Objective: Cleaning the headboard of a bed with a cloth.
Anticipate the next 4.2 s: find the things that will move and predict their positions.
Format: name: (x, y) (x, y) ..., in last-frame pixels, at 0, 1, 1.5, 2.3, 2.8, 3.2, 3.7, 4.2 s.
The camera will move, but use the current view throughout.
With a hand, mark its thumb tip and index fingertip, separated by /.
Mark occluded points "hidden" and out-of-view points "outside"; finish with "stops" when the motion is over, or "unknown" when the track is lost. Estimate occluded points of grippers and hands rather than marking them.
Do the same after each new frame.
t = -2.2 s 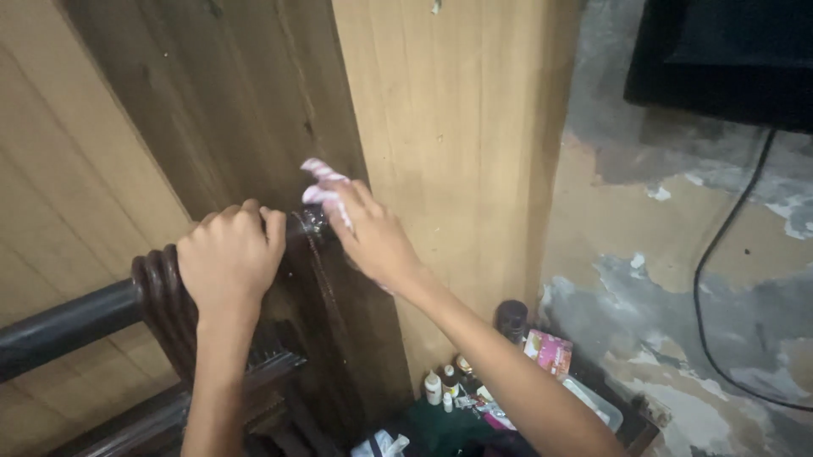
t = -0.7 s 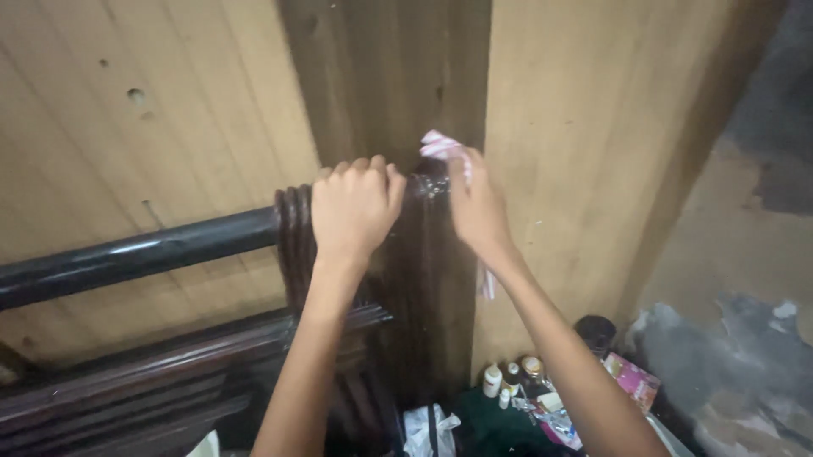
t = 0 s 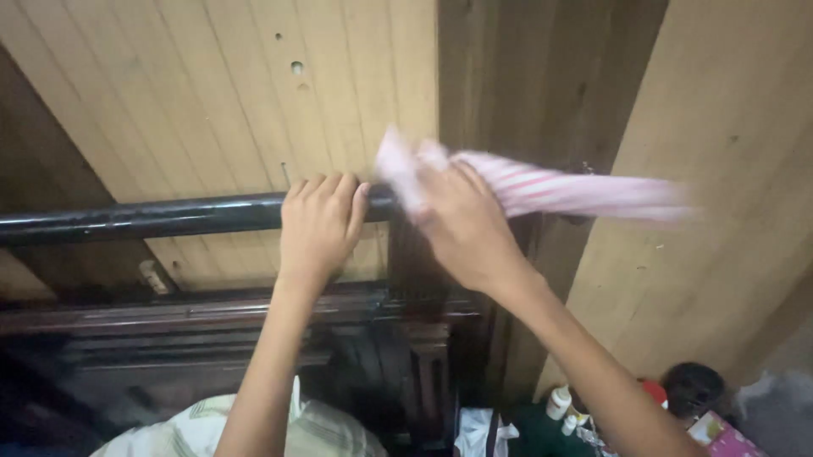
pink and white striped cloth: (521, 188) (361, 219) (296, 211) (77, 215) outside (27, 217) (331, 218) (385, 306)
left hand: (362, 184)/(349, 192) (169, 244)/(152, 201) (100, 255)/(103, 185) outside outside outside outside (187, 317)/(157, 280)
right hand: (423, 208)/(416, 148) (298, 204)/(317, 208) (268, 243)/(233, 187) (74, 244)/(14, 188) outside (13, 248)/(35, 245) (307, 282)/(294, 264) (345, 333)/(314, 300)

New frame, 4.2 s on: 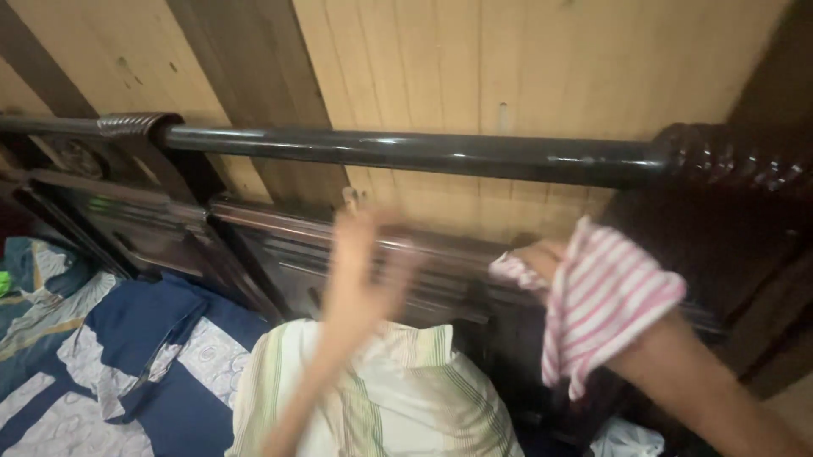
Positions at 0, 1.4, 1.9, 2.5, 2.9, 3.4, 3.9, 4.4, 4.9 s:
pink and white striped cloth: (603, 294) outside (546, 438) (538, 276) (521, 259) (474, 254) (405, 251) (475, 252) (487, 273)
left hand: (414, 255)/(393, 214) outside/(576, 447) (572, 432)/(540, 424) (451, 239)/(450, 230) (438, 242)/(448, 229) (418, 233)/(415, 227) (407, 233)/(404, 229) (404, 223)/(401, 226) (320, 232)/(313, 214)
right hand: (545, 311)/(514, 268) (593, 443)/(587, 443) (565, 451)/(552, 415) (595, 268)/(589, 234) (566, 266)/(555, 251) (505, 290)/(502, 237) (410, 262)/(426, 230) (513, 281)/(516, 247) (506, 290)/(507, 246)

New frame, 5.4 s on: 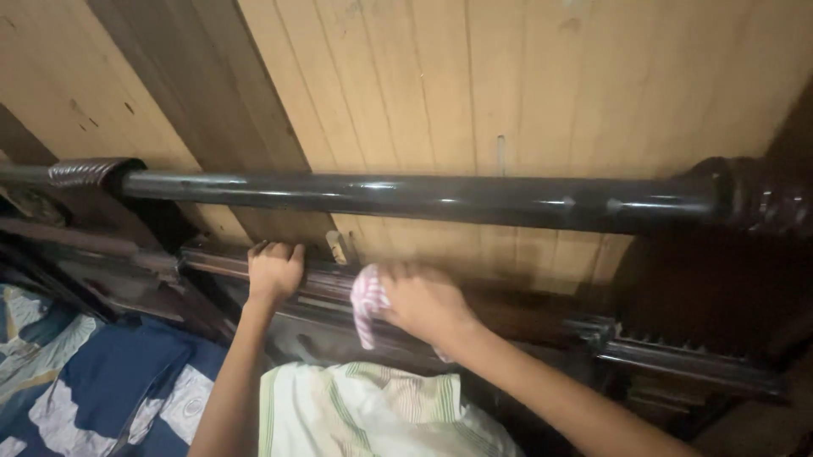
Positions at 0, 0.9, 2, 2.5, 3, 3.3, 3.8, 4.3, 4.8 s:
pink and white striped cloth: (368, 298) (571, 344) (483, 326) (532, 330) (368, 300) (300, 295) (492, 338) (478, 334) (354, 354)
left hand: (299, 250)/(294, 252) (288, 253)/(284, 260) (285, 246)/(283, 258) (288, 247)/(284, 258) (284, 249)/(283, 259) (282, 253)/(281, 258) (286, 253)/(284, 261) stops
right hand: (378, 310)/(387, 271) (609, 364)/(610, 318) (474, 312)/(486, 288) (550, 357)/(531, 318) (370, 315)/(363, 299) (313, 307)/(304, 296) (496, 348)/(484, 319) (458, 332)/(456, 313) (320, 307)/(317, 297)

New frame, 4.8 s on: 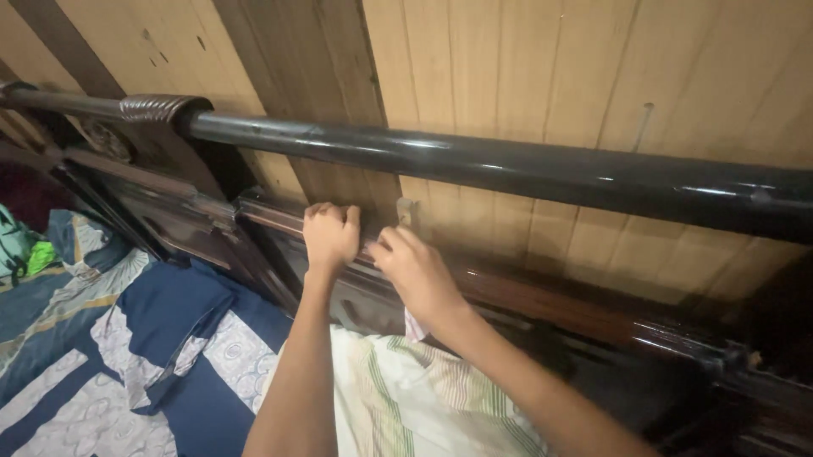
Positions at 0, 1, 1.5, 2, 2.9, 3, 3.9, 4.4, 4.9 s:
pink and white striped cloth: (414, 324) (549, 299) (463, 318) (577, 319) (391, 276) (395, 279) (548, 325) (398, 274) (541, 325)
right hand: (385, 270)/(384, 259) (541, 295)/(542, 270) (405, 244)/(431, 256) (573, 346)/(596, 276) (388, 267)/(417, 241) (395, 268)/(419, 240) (555, 322)/(576, 298) (402, 263)/(421, 242) (552, 306)/(573, 321)

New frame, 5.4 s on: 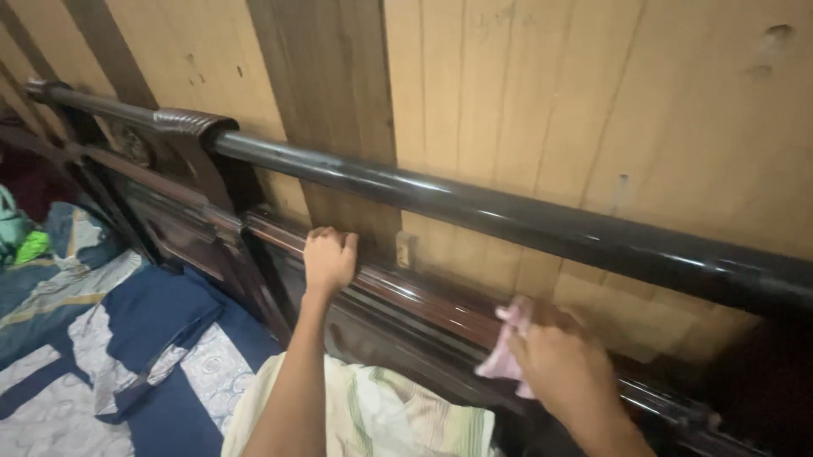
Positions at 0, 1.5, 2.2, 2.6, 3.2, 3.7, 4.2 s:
pink and white striped cloth: (508, 345) (653, 436) outside outside outside outside outside
left hand: (353, 234)/(349, 242) (354, 234)/(347, 243) (348, 230)/(329, 241) (335, 233)/(326, 239) (341, 236)/(331, 242) stops
right hand: (510, 334)/(529, 335) (690, 445)/(683, 402) outside outside outside outside/(704, 442) outside

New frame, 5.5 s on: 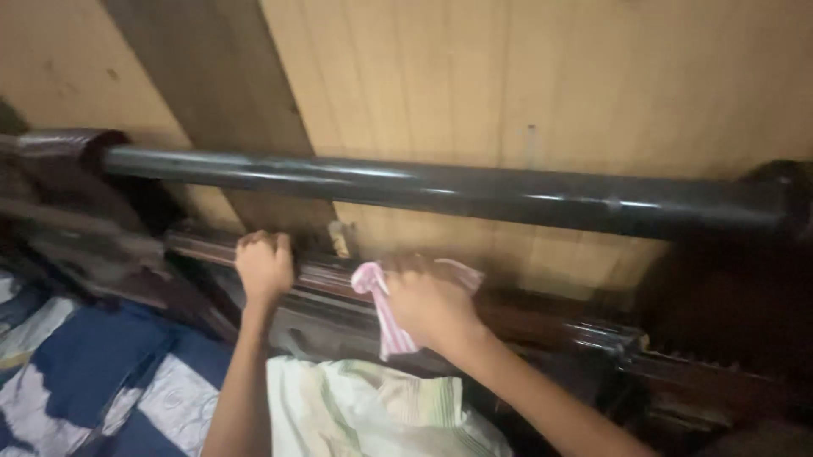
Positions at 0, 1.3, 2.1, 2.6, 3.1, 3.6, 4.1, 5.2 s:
pink and white striped cloth: (387, 305) (334, 287) (410, 301) (359, 292) (457, 312) (363, 298) (427, 306) (401, 315)
right hand: (383, 290)/(394, 274) (324, 269)/(355, 262) (414, 284)/(440, 294) (356, 278)/(384, 275) (457, 299)/(473, 294) (357, 271)/(380, 269) (429, 296)/(456, 307) (400, 303)/(417, 282)

